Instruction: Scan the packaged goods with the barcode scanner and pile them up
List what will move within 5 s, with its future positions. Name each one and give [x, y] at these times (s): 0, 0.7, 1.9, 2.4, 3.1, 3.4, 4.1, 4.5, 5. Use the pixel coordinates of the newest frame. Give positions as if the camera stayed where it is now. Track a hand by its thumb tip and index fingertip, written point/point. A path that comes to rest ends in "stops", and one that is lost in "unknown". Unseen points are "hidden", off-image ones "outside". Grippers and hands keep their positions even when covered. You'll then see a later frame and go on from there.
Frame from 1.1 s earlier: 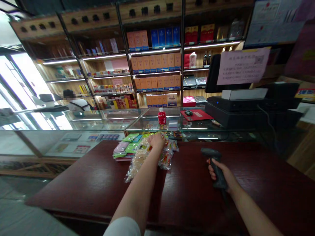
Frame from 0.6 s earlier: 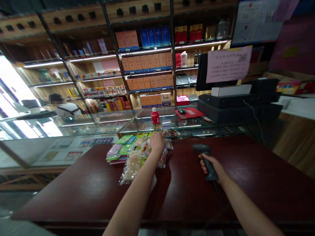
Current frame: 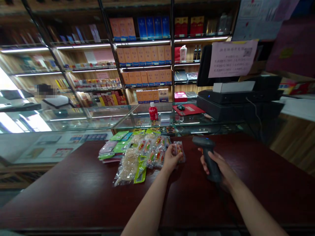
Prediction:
black handheld barcode scanner: [208, 154] [206, 158] [206, 159] [217, 152] [224, 150] [229, 149] [233, 147] [225, 150] [220, 152]
small clear packet with orange snack: [179, 151] [179, 152] [179, 152] [182, 152] [186, 152] [194, 146] [205, 137] stops
small clear packet with orange snack: [141, 145] [141, 145] [141, 145] [141, 145] [141, 145] [141, 145] [141, 145] [141, 145] [153, 143]
left hand: [183, 153]/[178, 147] [181, 150]/[179, 144] [181, 150]/[180, 144] [187, 158]/[178, 142] [187, 159]/[190, 153] [195, 154]/[197, 149] [204, 144]/[206, 141] [184, 150]/[186, 147] [146, 145]/[144, 145]
right hand: [207, 152]/[201, 150] [200, 160]/[198, 158] [202, 160]/[199, 161] [212, 149]/[210, 150] [221, 145]/[218, 147] [226, 144]/[222, 145] [229, 142]/[225, 144] [222, 146]/[218, 147] [217, 148]/[213, 149]

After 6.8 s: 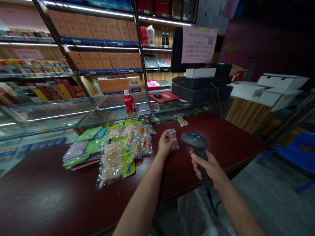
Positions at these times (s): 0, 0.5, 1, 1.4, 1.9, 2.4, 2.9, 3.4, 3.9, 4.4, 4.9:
black handheld barcode scanner: [199, 152] [204, 156] [208, 158] [208, 157] [197, 150] [193, 147] [214, 141] [212, 142] [210, 141] [213, 144] [214, 145]
small clear packet with orange snack: [172, 139] [172, 139] [172, 138] [172, 136] [173, 137] [172, 137] [172, 138] [175, 128] [176, 121] stops
small clear packet with orange snack: [130, 138] [130, 138] [130, 138] [130, 138] [130, 138] [130, 138] [130, 138] [130, 138] [130, 138] [130, 138] [146, 136]
left hand: [175, 139]/[172, 131] [175, 140]/[173, 132] [175, 140]/[173, 132] [175, 140]/[172, 129] [176, 141]/[172, 131] [176, 140]/[171, 131] [176, 139]/[171, 134] [176, 129]/[172, 127] [176, 120]/[176, 122] [165, 129]/[164, 126] [134, 139]/[129, 137]
right hand: [191, 154]/[192, 153] [195, 159]/[196, 159] [198, 161]/[199, 160] [198, 159]/[198, 158] [189, 151]/[190, 152] [186, 147]/[187, 149] [211, 140]/[207, 141] [210, 141]/[206, 142] [207, 140]/[204, 141] [209, 142]/[206, 142] [210, 144]/[207, 144]

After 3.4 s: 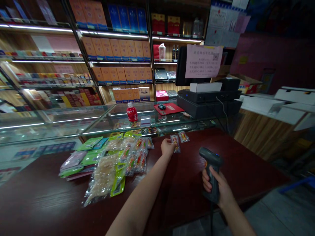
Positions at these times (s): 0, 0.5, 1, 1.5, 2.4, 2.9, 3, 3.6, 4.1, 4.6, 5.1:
black handheld barcode scanner: [212, 169] [210, 167] [213, 171] [213, 173] [212, 169] [202, 172] [194, 174] [192, 174] [196, 180] [188, 170] [186, 166]
small clear packet with orange snack: [175, 144] [178, 136] [178, 138] stops
small clear packet with orange snack: [124, 156] [124, 156] [124, 156] [141, 154] [171, 151] [172, 155] stops
left hand: [176, 145]/[172, 142] [178, 135]/[177, 137] [163, 146]/[163, 141] [130, 153]/[126, 151] [173, 150]/[168, 150] [176, 155]/[168, 153] [175, 156]/[169, 149] [174, 157]/[172, 147] stops
right hand: [209, 167]/[205, 167] [207, 165]/[203, 165] [208, 168]/[205, 168] [209, 171]/[206, 170] [208, 167]/[206, 167] [194, 171]/[195, 168] [187, 175]/[188, 169] [183, 175]/[186, 174] [186, 181]/[190, 179] [178, 168]/[183, 170] [177, 163]/[181, 166]

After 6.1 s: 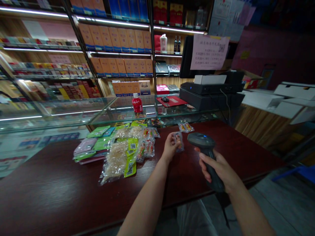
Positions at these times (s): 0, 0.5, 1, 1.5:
black handheld barcode scanner: [206, 153] [197, 150] [195, 146] [213, 149]
right hand: [198, 153]/[197, 150] [189, 149]/[192, 151] [189, 145]/[191, 146] [210, 146]/[207, 148]

